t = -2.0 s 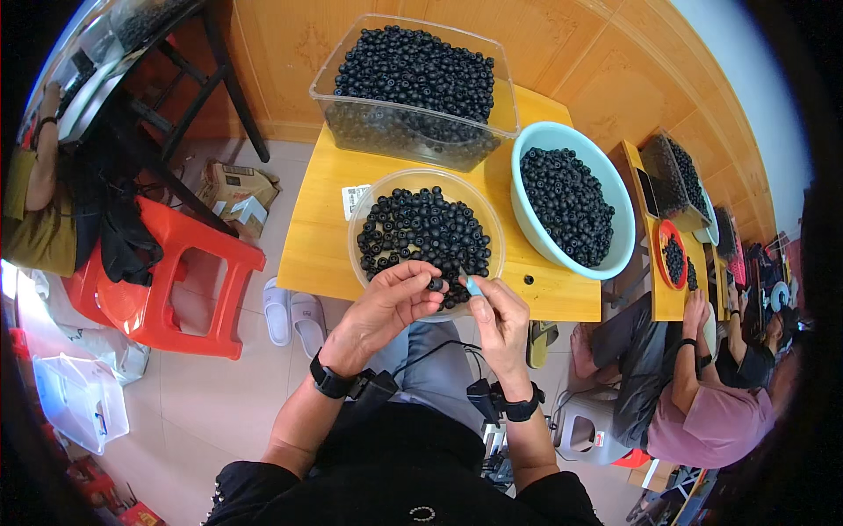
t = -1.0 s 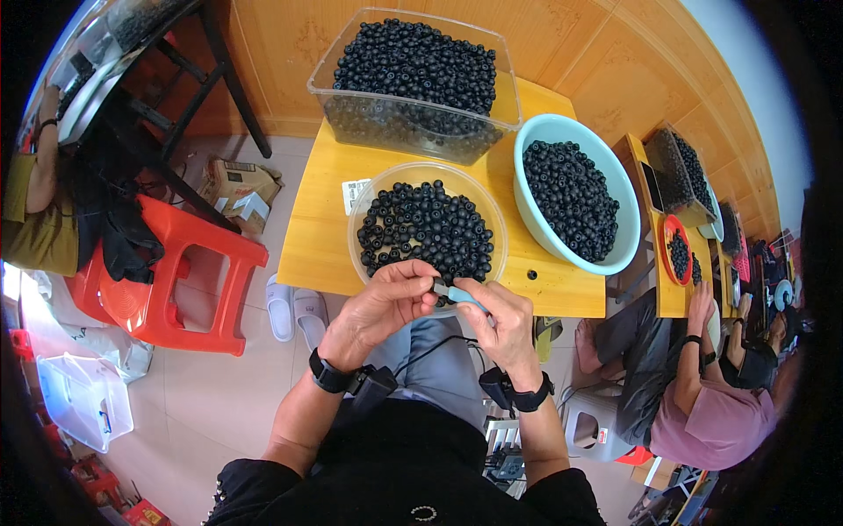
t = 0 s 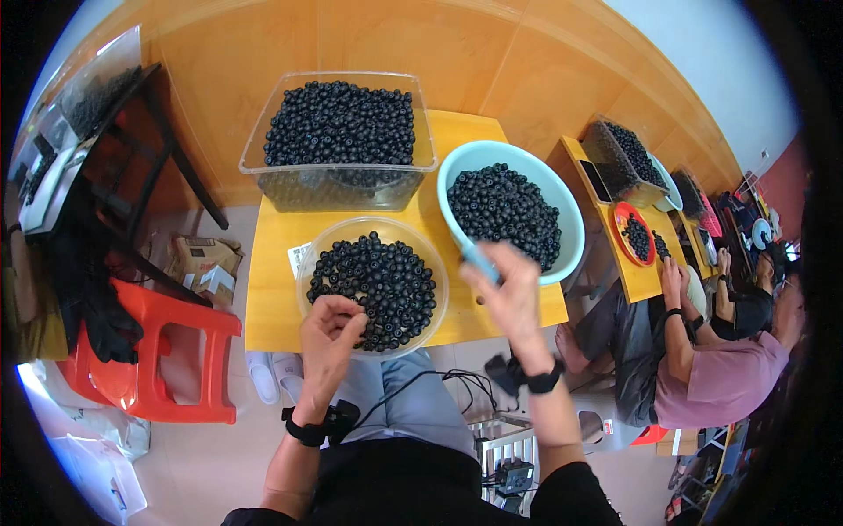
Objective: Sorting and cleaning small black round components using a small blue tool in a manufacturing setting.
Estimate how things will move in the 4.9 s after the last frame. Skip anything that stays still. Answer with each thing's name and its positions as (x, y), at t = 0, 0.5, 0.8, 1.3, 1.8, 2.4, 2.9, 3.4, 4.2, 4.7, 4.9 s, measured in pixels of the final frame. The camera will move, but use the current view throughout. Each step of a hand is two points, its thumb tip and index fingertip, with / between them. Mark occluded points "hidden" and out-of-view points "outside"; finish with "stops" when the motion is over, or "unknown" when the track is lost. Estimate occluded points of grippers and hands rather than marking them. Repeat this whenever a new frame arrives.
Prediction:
small blue-handled knife: (479, 262) (515, 236) (511, 239) (510, 245) (516, 235) (515, 234) (517, 230) (522, 256) (408, 338) (408, 338) (420, 313)
black round bead: hidden hidden hidden hidden hidden hidden (365, 309) (367, 315) (388, 327) (388, 328) (385, 338)
left hand: (363, 317)/(354, 307) (361, 315)/(352, 311) (359, 316)/(352, 312) (361, 321)/(354, 317) (360, 314)/(354, 310) (390, 315)/(392, 303) (365, 319)/(365, 301) (358, 317)/(372, 298) (376, 327)/(381, 316) (376, 329)/(381, 320) (373, 334)/(378, 326)
right hand: (465, 274)/(472, 252) (521, 246)/(521, 237) (518, 250)/(519, 238) (519, 255)/(519, 244) (523, 243)/(523, 235) (521, 243)/(522, 233) (522, 241)/(523, 233) (513, 266)/(516, 246) (412, 352)/(412, 329) (412, 349)/(410, 328) (425, 330)/(424, 311)

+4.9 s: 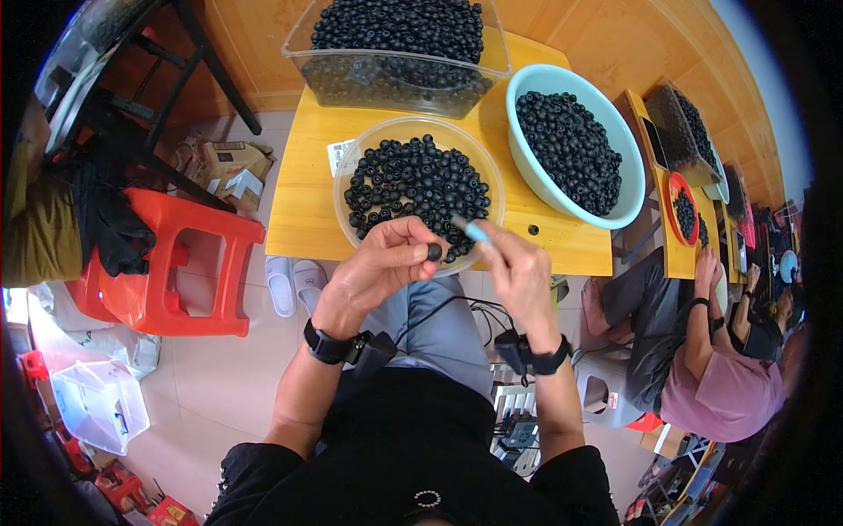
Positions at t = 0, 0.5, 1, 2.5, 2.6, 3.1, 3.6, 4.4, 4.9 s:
small blue-handled knife: (474, 231) (487, 249) (483, 243) (452, 206) (458, 206) (450, 250) (461, 257) (486, 226) (470, 260)
black round bead: (433, 252) (436, 239) (450, 265) hidden hidden hidden hidden hidden hidden
black round bead: hidden hidden hidden hidden hidden hidden (434, 233) (428, 257) (448, 260)
left hand: (420, 246)/(427, 237) (424, 238)/(426, 226) (441, 265)/(441, 246) (409, 229)/(408, 222) (411, 229)/(413, 219) (429, 237)/(435, 221) (418, 227)/(430, 217) (415, 247)/(421, 242) (437, 252)/(439, 236)
right hand: (476, 251)/(479, 230) (468, 261)/(470, 236) (455, 262)/(455, 256) (464, 224)/(466, 211) (465, 226)/(467, 208) (446, 253)/(446, 228) (461, 266)/(461, 252) (488, 240)/(490, 229) (446, 275)/(450, 249)

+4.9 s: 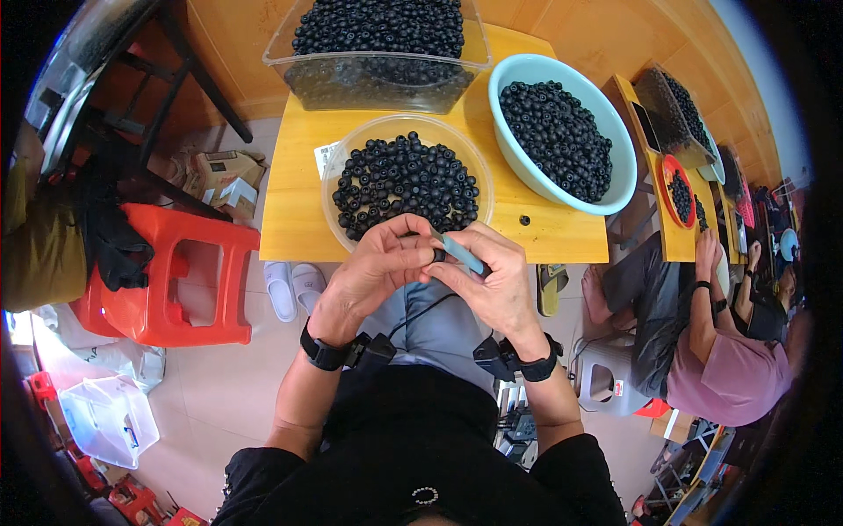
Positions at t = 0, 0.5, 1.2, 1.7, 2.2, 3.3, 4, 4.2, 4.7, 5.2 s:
small blue-handled knife: (460, 254) (621, 140) (427, 218) (482, 241) (470, 246) (447, 256) (459, 256) (463, 247) (602, 166) (464, 193)
black round bead: hidden hidden hidden (440, 248) (427, 240) (425, 245) (435, 267) (436, 278) hidden hidden
left hand: (426, 248)/(428, 232) (394, 226)/(401, 214) (390, 228)/(395, 219) (423, 242)/(434, 232) (412, 240)/(420, 227) (410, 244)/(414, 238) (426, 261)/(425, 244) (429, 276)/(431, 254) (402, 237)/(406, 221) (390, 230)/(392, 220)
right hand: (436, 270)/(438, 244) (595, 140)/(602, 124) (446, 235)/(450, 226) (438, 261)/(442, 239) (464, 259)/(464, 237) (458, 258)/(459, 241) (431, 279)/(430, 254) (435, 285)/(432, 264) (568, 172)/(575, 153) (466, 211)/(467, 196)

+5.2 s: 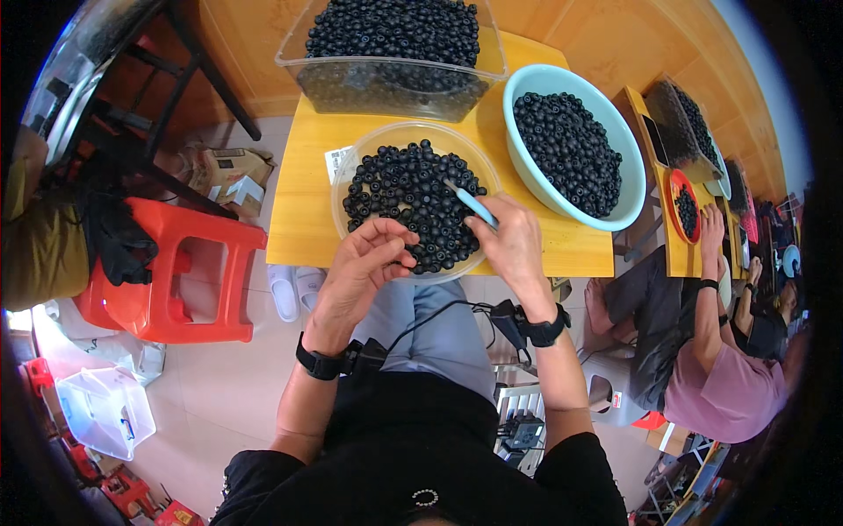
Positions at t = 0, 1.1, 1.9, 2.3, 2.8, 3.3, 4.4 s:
small blue-handled knife: (473, 204) (444, 247) (447, 271) (446, 267) (483, 242) (471, 260) (438, 189)
black round bead: hidden (429, 253) (424, 250) (425, 250) (421, 256) (443, 288) hidden
left hand: (399, 240)/(401, 229) (420, 256)/(423, 240) (408, 247)/(417, 236) (409, 245)/(417, 235) (407, 250)/(414, 241) (433, 286)/(438, 266) (427, 259)/(436, 250)
right hand: (474, 222)/(476, 207) (435, 267)/(437, 246) (447, 282)/(452, 259) (447, 279)/(452, 256) (483, 249)/(485, 234) (443, 290)/(446, 274) (446, 208)/(448, 188)

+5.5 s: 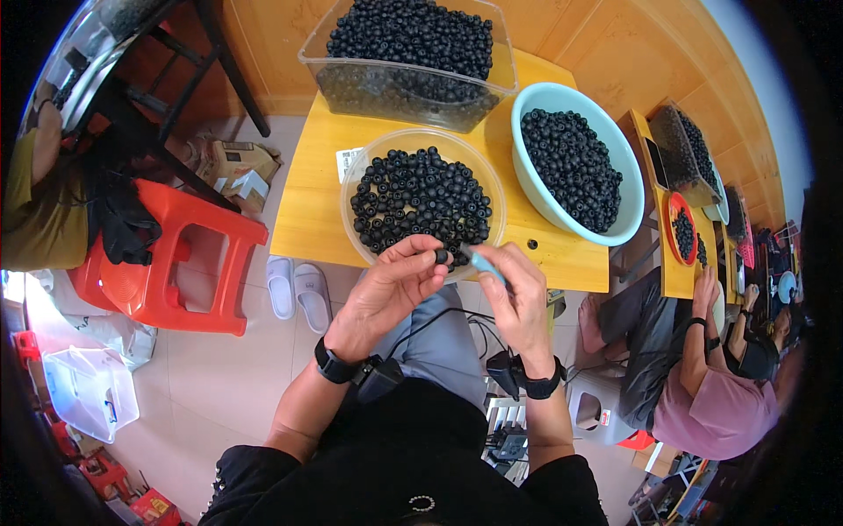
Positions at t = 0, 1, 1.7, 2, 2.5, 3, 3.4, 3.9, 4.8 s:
small blue-handled knife: (483, 266) (478, 246) (481, 276) (481, 291) (632, 197) (438, 220) (484, 216) (481, 250) (461, 274)
black round bead: (441, 255) (441, 274) (455, 287) (460, 301) hidden hidden hidden hidden hidden
black round bead: hidden hidden hidden hidden hidden hidden (452, 233) (441, 256) (438, 258)
left hand: (426, 254)/(434, 242) (428, 263)/(433, 259) (447, 285)/(447, 266) (453, 298)/(455, 281) (440, 274)/(447, 267) (438, 269)/(443, 268) (415, 254)/(421, 247) (425, 252)/(435, 237) (422, 256)/(426, 248)
right hand: (475, 276)/(479, 254) (479, 260)/(483, 243) (452, 298)/(450, 279) (458, 309)/(458, 292) (602, 191)/(616, 172) (445, 238)/(452, 227) (449, 242)/(452, 225) (441, 267)/(443, 246) (463, 283)/(463, 267)

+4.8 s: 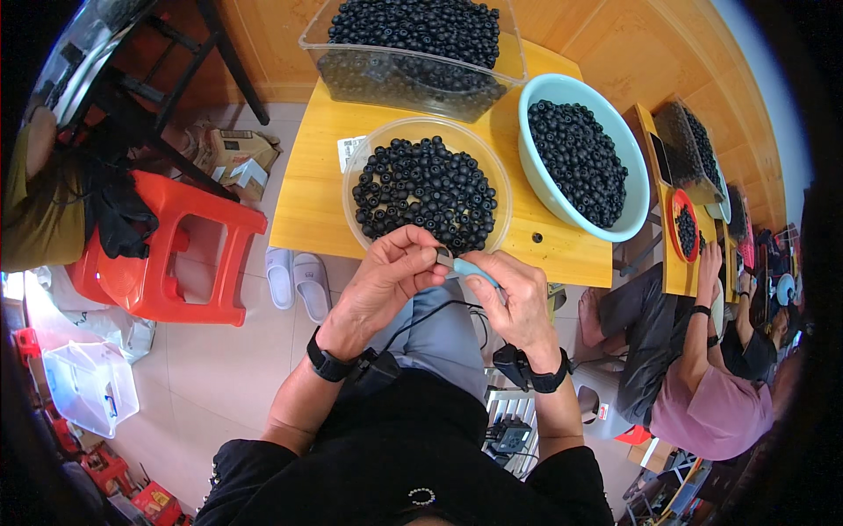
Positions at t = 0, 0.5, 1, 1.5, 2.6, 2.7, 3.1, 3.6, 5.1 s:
small blue-handled knife: (466, 268) (460, 263) (482, 236) (476, 258) (493, 212) (479, 216) (471, 221) (500, 220) (466, 266)
black round bead: (443, 252) (436, 254) (434, 253) (442, 282) hidden hidden hidden hidden hidden
black round bead: hidden hidden hidden hidden hidden hidden hidden (473, 238) (446, 252)
left hand: (427, 249)/(431, 242) (424, 249)/(425, 247) (424, 249)/(421, 248) (436, 278)/(429, 268) (404, 237)/(409, 230) (403, 237)/(408, 232) (404, 238)/(409, 233) (414, 245)/(422, 234) (430, 246)/(440, 238)
right hand: (468, 278)/(468, 262) (464, 272)/(464, 256) (487, 244)/(486, 234) (449, 271)/(447, 273) (499, 227)/(501, 219) (496, 232)/(494, 226) (489, 242)/(483, 227) (475, 246)/(475, 233) (469, 276)/(473, 251)

